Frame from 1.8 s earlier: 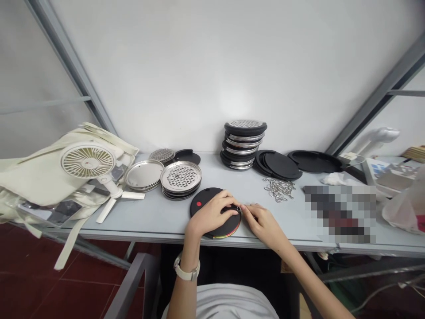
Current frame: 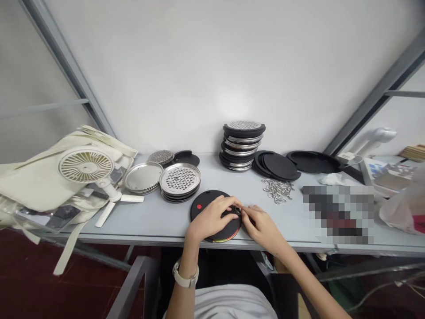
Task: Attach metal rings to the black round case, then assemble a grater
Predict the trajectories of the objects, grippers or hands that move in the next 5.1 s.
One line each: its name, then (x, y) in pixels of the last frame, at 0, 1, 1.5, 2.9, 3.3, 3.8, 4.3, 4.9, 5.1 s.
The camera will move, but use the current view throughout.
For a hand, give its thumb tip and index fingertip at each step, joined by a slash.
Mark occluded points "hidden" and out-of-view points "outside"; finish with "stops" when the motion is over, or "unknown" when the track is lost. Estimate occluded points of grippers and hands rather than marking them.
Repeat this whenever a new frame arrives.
black round case with perforated metal face: (215, 215) (213, 206) (215, 206) (212, 218) (216, 216) (225, 206) (226, 194) (238, 181) (260, 156)
left hand: (237, 215)/(246, 209) (232, 217)/(240, 207) (231, 215)/(243, 205) (228, 254)/(233, 212) (227, 246)/(236, 213) (232, 232)/(240, 200) (218, 193)/(216, 175) (210, 197)/(208, 184) (213, 203)/(217, 191)

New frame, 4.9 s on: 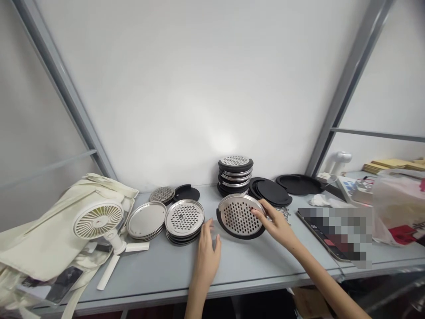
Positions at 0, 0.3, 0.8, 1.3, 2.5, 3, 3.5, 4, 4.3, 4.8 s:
black round case with perforated metal face: (241, 216) (256, 191) (238, 157) stops
plain round metal tray: (147, 219) (147, 219) (147, 219) (147, 219) (147, 219) (147, 219) (147, 219) (148, 217) (148, 219) (223, 217)
left hand: (217, 236)/(214, 221) (222, 242)/(224, 228) (224, 246)/(231, 242) (224, 248)/(231, 245) (224, 249)/(231, 246) (223, 249)/(231, 247) (208, 239)/(216, 238) (158, 232)/(159, 228) (158, 227)/(158, 228) (221, 239)/(226, 239)
right hand: (254, 209)/(258, 213) (271, 181)/(268, 188) (250, 148)/(249, 153) (243, 149)/(250, 150) (226, 169)/(230, 160) (229, 171)/(229, 159) (224, 187)/(221, 177) (219, 211)/(213, 206) (221, 209)/(216, 207) (234, 194)/(230, 195)

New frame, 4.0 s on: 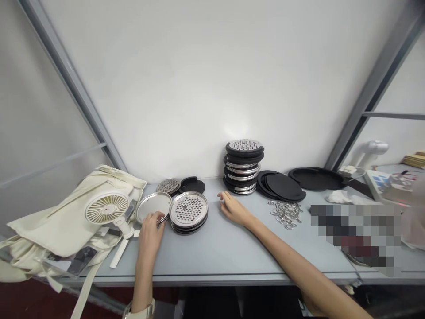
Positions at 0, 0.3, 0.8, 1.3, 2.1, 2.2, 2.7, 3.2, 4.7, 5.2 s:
plain round metal tray: (153, 206) (154, 209) (225, 210) (241, 230) stops
flat perforated metal disc: (168, 185) (168, 185) (168, 185) (168, 185) (171, 185) (172, 185) (172, 185) (170, 184) (189, 170) (247, 240)
left hand: (162, 221)/(164, 217) (162, 216)/(162, 217) (221, 232)/(226, 232) (232, 242)/(234, 235) (175, 189)/(172, 188) (175, 187)/(171, 186) (172, 183)/(171, 183) (169, 181)/(169, 182) (182, 178)/(183, 177) (237, 250)/(238, 251)
right hand: (223, 204)/(217, 199) (225, 202)/(220, 200) (239, 188)/(235, 188) (232, 197)/(229, 198) (231, 198)/(228, 200) (231, 198)/(228, 200) (232, 199)/(228, 200) (231, 199)/(228, 201) (233, 198)/(229, 199) (236, 194)/(236, 201)

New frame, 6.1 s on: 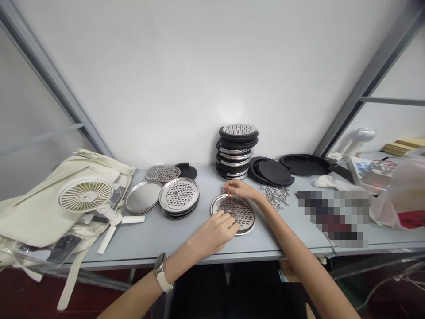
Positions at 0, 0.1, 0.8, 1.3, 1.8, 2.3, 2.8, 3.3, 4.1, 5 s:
flat perforated metal disc: (235, 214) (235, 214) (235, 215) (232, 215) (231, 215) (228, 215) (228, 215) (231, 216) (231, 219) (231, 222)
left hand: (228, 229)/(231, 235) (229, 232)/(232, 237) (232, 240)/(232, 236) (222, 235)/(224, 226) (223, 240)/(228, 225) (220, 236)/(223, 222) (220, 229)/(223, 218) (238, 236)/(232, 195) (234, 237)/(231, 207) (228, 225)/(227, 227)

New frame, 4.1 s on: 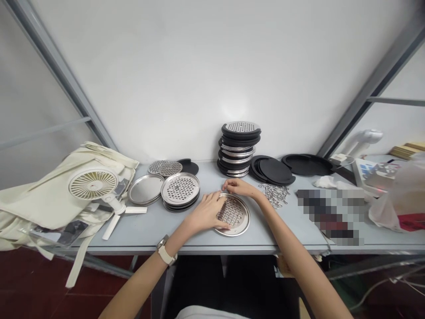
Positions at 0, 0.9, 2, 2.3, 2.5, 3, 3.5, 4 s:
left hand: (232, 230)/(230, 202) (227, 218)/(226, 221) (227, 215)/(225, 222) (228, 215)/(226, 222) (227, 217)/(225, 224) (216, 209)/(226, 210) (225, 240)/(220, 199) (235, 235)/(222, 197)
right hand: (226, 188)/(224, 190) (227, 188)/(224, 191) (224, 191)/(226, 194) (224, 195)/(228, 196) (225, 195)/(227, 196) (224, 194)/(226, 195) (226, 183)/(228, 187) (229, 217)/(231, 199)

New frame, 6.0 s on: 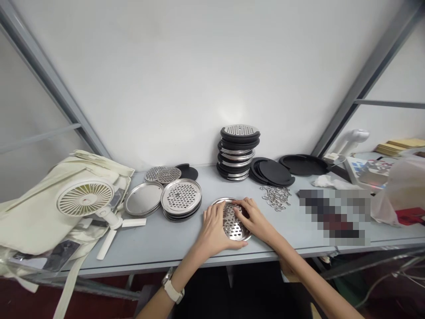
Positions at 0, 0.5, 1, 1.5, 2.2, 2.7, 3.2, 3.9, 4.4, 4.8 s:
plain round metal tray: (230, 219) (230, 219) (230, 219) (231, 218) (232, 219) (236, 222) (237, 223) (235, 222) (235, 221) (238, 224)
flat perforated metal disc: (232, 220) (231, 220) (231, 220) (232, 218) (232, 219) (236, 222) (237, 223) (235, 222) (235, 221) (239, 225)
rimmed perforated metal lid: (181, 196) (181, 196) (181, 196) (181, 196) (181, 196) (181, 196) (181, 196) (181, 194) (176, 185) (223, 197)
left hand: (246, 246)/(227, 201) (247, 247)/(232, 207) (246, 246)/(232, 206) (245, 246)/(226, 202) (232, 242)/(219, 227) (233, 247)/(220, 230) (235, 249)/(221, 231) (192, 211)/(190, 208) (178, 194)/(179, 193) (207, 201)/(207, 204)
right hand: (236, 209)/(231, 204) (235, 208)/(231, 207) (236, 208)/(234, 205) (237, 209)/(235, 202) (239, 209)/(239, 201) (237, 207)/(238, 200) (239, 207)/(239, 201) (250, 201)/(245, 202) (250, 202)/(246, 201) (254, 198)/(244, 196)

